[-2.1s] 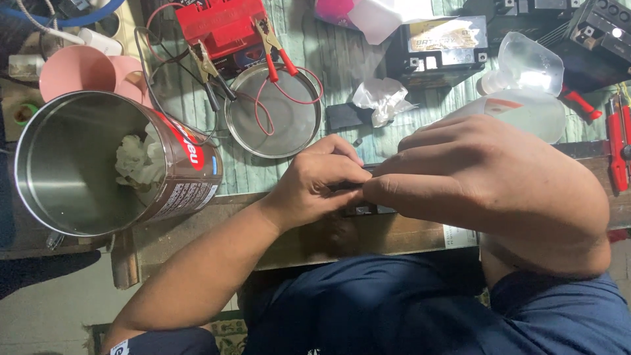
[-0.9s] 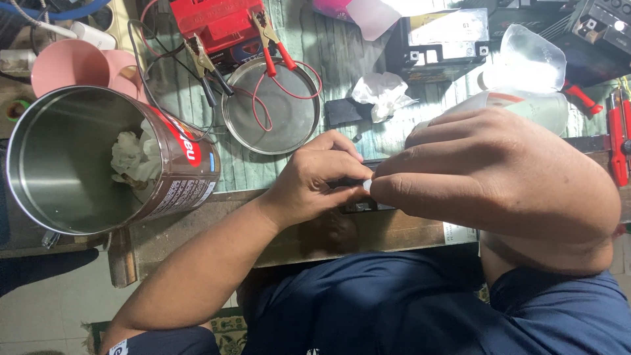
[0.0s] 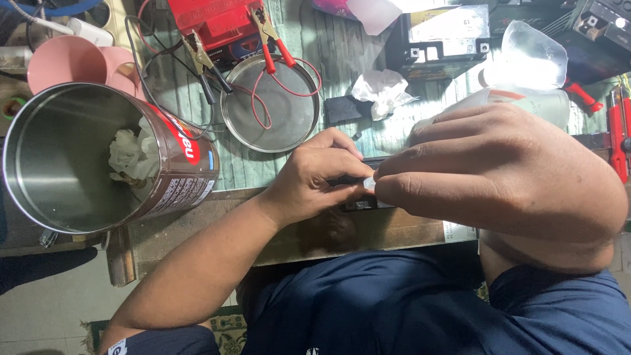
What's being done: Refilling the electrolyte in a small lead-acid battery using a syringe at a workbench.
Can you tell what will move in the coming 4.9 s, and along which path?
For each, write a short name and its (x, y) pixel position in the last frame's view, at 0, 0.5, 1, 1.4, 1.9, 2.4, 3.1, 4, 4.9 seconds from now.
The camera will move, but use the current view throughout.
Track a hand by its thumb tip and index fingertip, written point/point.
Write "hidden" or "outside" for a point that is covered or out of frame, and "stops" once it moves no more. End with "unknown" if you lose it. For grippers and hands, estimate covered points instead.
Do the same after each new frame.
right hand: (405, 195)/(379, 183) (404, 197)/(380, 183) (417, 207)/(380, 183) (414, 197)/(383, 184) (429, 196)/(385, 184) (432, 200)/(388, 183) (436, 206)/(392, 187) (427, 208)/(389, 193) (382, 196)/(388, 196)

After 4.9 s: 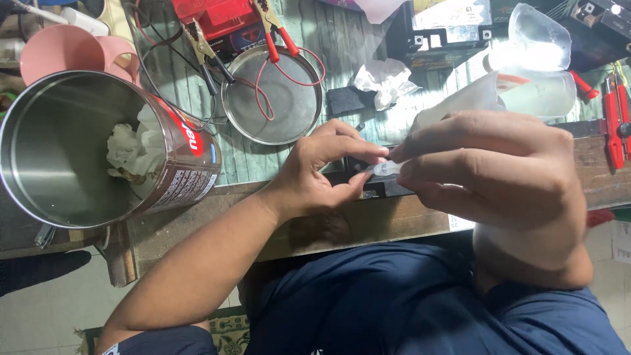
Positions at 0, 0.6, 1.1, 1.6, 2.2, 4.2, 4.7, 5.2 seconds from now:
clear plastic syringe: (387, 169) (401, 155) (561, 118) (611, 71) (601, 70) hidden hidden (598, 78)
left hand: (369, 178)/(383, 151) (376, 177)/(381, 146) (331, 150)/(360, 120) (331, 140)/(358, 117) (327, 145)/(360, 120) (336, 146)/(364, 131) (337, 144)/(363, 131) (343, 141)/(361, 139)
right hand: (398, 179)/(405, 179) (375, 164)/(418, 131) (522, 111)/(585, 106) outside (590, 78)/outside unknown

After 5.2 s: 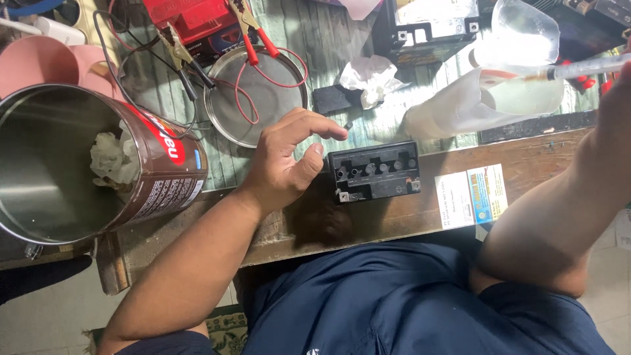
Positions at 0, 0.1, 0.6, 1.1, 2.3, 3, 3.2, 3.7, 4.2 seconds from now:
clear plastic syringe: (590, 68) (592, 70) (401, 162) (365, 162) hidden hidden hidden hidden hidden
left hand: (322, 144)/(342, 140) (322, 143)/(341, 139) (307, 141)/(337, 132) (304, 141)/(338, 131) (349, 187)/(351, 168) (354, 191)/(343, 178) (353, 185)/(344, 179) (354, 180)/(348, 168) (348, 176)/(348, 168)
right hand: (614, 95)/(615, 69) (611, 108)/(610, 80) (412, 163)/(440, 157) (367, 165)/(381, 159) (345, 182)/(338, 173) (343, 179)/(365, 186) (346, 176)/(364, 183) (348, 173)/(350, 174) (347, 180)/(340, 168)

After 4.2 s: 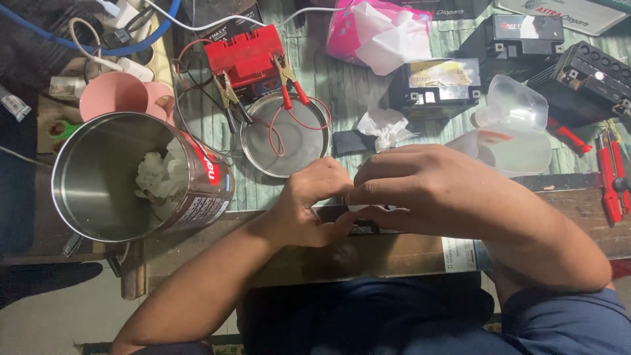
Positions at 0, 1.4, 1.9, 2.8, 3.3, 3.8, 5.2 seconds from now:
clear plastic syringe: hidden (360, 209) (359, 207) (361, 208) (363, 207) (364, 206) (386, 198)
left hand: (359, 210)/(359, 203) (359, 217)/(357, 205) (359, 217)/(358, 204) (361, 219)/(359, 206) (361, 218)/(364, 206) (363, 222)/(361, 205) (326, 197)/(351, 182)
right hand: (358, 213)/(353, 202) (356, 216)/(352, 205) (354, 216)/(348, 199) (355, 216)/(357, 197) (355, 220)/(366, 197) (359, 219)/(372, 197) (394, 206)/(403, 182)

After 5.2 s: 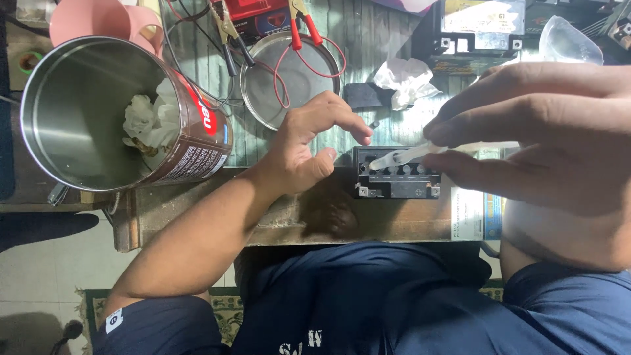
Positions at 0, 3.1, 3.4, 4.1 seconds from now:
clear plastic syringe: (414, 154) (557, 78) (524, 106) (555, 103)
left hand: (340, 151)/(367, 137) (495, 117)/(503, 94) (396, 168)/(395, 160) (359, 165)/(364, 176)
right hand: (422, 164)/(439, 134) (576, 86)/(582, 78) (551, 92)/(552, 81) (598, 84)/(605, 69)

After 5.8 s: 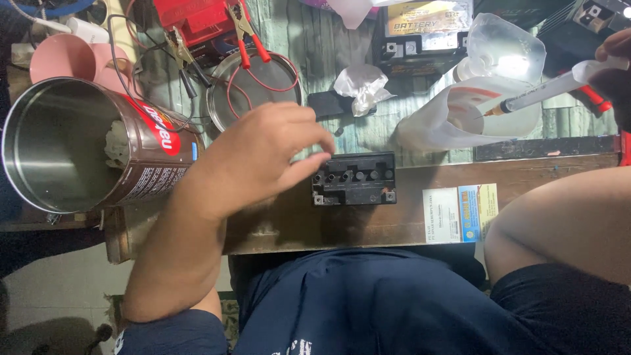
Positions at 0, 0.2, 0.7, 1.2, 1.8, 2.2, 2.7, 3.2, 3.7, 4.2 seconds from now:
clear plastic syringe: hidden hidden (516, 143) (462, 148) (340, 159) (339, 167) (337, 174) (343, 175) (349, 181) (344, 182)
left hand: (326, 157)/(324, 154) (326, 135)/(322, 134) (304, 144)/(308, 144) (331, 118)/(294, 127) (324, 105)/(294, 119) (329, 125)/(314, 123) (325, 166)/(336, 149) (351, 184)/(344, 146) (352, 181)/(344, 152) (348, 177)/(338, 162)

